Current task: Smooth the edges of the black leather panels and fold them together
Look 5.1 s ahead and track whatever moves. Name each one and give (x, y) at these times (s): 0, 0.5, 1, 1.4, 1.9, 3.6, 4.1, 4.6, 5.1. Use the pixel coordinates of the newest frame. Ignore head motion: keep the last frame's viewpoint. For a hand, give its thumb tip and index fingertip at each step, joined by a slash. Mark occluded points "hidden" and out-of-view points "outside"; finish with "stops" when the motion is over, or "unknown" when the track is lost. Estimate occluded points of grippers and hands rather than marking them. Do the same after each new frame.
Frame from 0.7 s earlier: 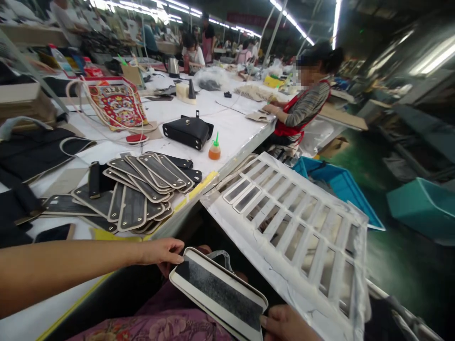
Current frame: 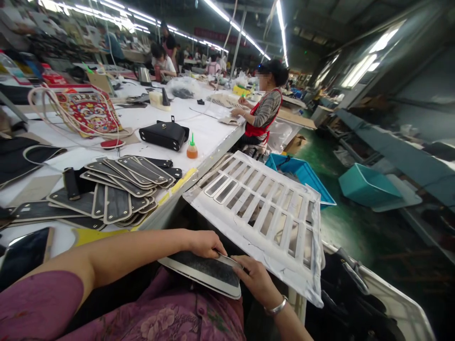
left hand: (215, 256)/(227, 261) (223, 266)/(229, 262) (219, 266)/(228, 261) (208, 259)/(220, 260) (187, 244)/(196, 250) (178, 241)/(192, 230) (200, 285)/(208, 272) (215, 286)/(212, 287) (213, 279)/(215, 271)
right hand: (235, 266)/(228, 259) (234, 260)/(231, 269) (233, 264)/(227, 265) (227, 261)/(222, 258) (212, 249)/(206, 255) unknown

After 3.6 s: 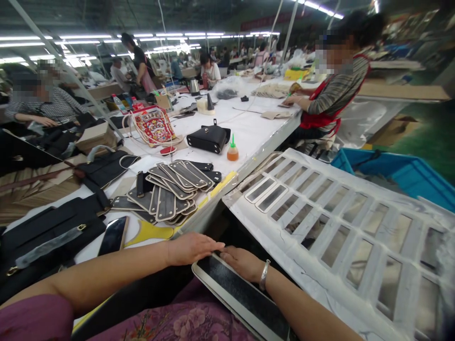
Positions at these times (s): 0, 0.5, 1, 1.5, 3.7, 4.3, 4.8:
black leather bag with cream-edged base: (240, 296) (233, 297) (230, 298) (231, 297) (200, 251) (201, 288) (211, 330)
yellow plastic scraper: (151, 233) (151, 233) (151, 233) (151, 233) (151, 233) (156, 239) (188, 304)
left hand: (210, 255)/(225, 246) (229, 321)/(240, 306) (247, 329)/(245, 328) (247, 317)/(250, 307) (191, 253)/(194, 234) (144, 267)/(148, 242) (151, 316)/(154, 314)

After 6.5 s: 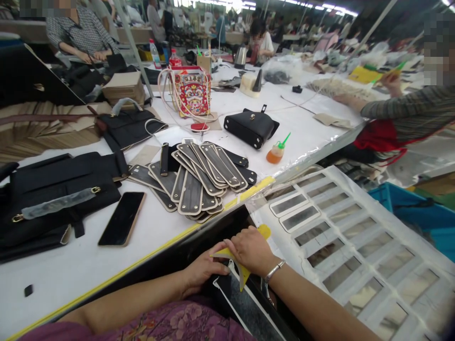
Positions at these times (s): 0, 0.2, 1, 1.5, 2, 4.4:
black leather bag with cream-edged base: (244, 303) (245, 305) (247, 307) (248, 308) (260, 318) outside
yellow plastic scraper: (242, 260) (241, 260) (245, 263) (247, 266) (257, 290) hidden
right hand: (226, 241)/(235, 247) (225, 242)/(233, 248) (223, 252)/(233, 253) (225, 252)/(233, 255) (240, 261)/(244, 270) unknown

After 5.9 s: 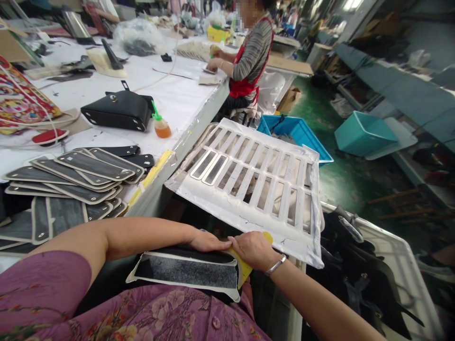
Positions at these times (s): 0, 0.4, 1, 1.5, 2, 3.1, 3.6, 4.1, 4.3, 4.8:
black leather bag with cream-edged base: (186, 272) (187, 273) (188, 271) (188, 269) (189, 277) (198, 276) (190, 282) (190, 278) (189, 277) (186, 274)
yellow plastic scraper: (249, 260) (248, 262) (246, 264) (245, 251) (248, 260) (271, 276) (288, 302) outside outside (260, 310)
left hand: (228, 243)/(224, 252) (232, 248)/(223, 257) (227, 256)/(230, 257) (229, 250)/(224, 256) (233, 263)/(228, 262) (230, 263)/(236, 261) (230, 329)/(241, 256) (231, 301)/(248, 258) (228, 299)/(246, 257) (229, 298)/(247, 254)
right hand: (230, 239)/(237, 248) (228, 240)/(238, 249) (225, 244)/(234, 254) (223, 238)/(234, 246) (225, 244)/(235, 251) (268, 241)/(251, 265) (300, 265)/(278, 279) unknown

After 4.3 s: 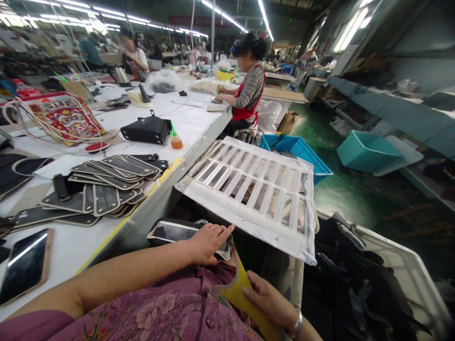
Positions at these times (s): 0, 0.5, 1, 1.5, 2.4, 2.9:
yellow plastic scraper: (247, 296) (241, 261) (236, 259) (229, 261) (254, 233) (249, 226)
left hand: (219, 260)/(234, 227) (220, 258)/(235, 224) (214, 257)/(234, 224) (212, 264)/(230, 225) (214, 260)/(226, 231) (215, 256)/(225, 229)
right hand: (244, 287)/(237, 282) (238, 258)/(235, 257) (230, 252)/(230, 257) (223, 250)/(225, 256) (246, 224)/(244, 224) (241, 217)/(240, 219)

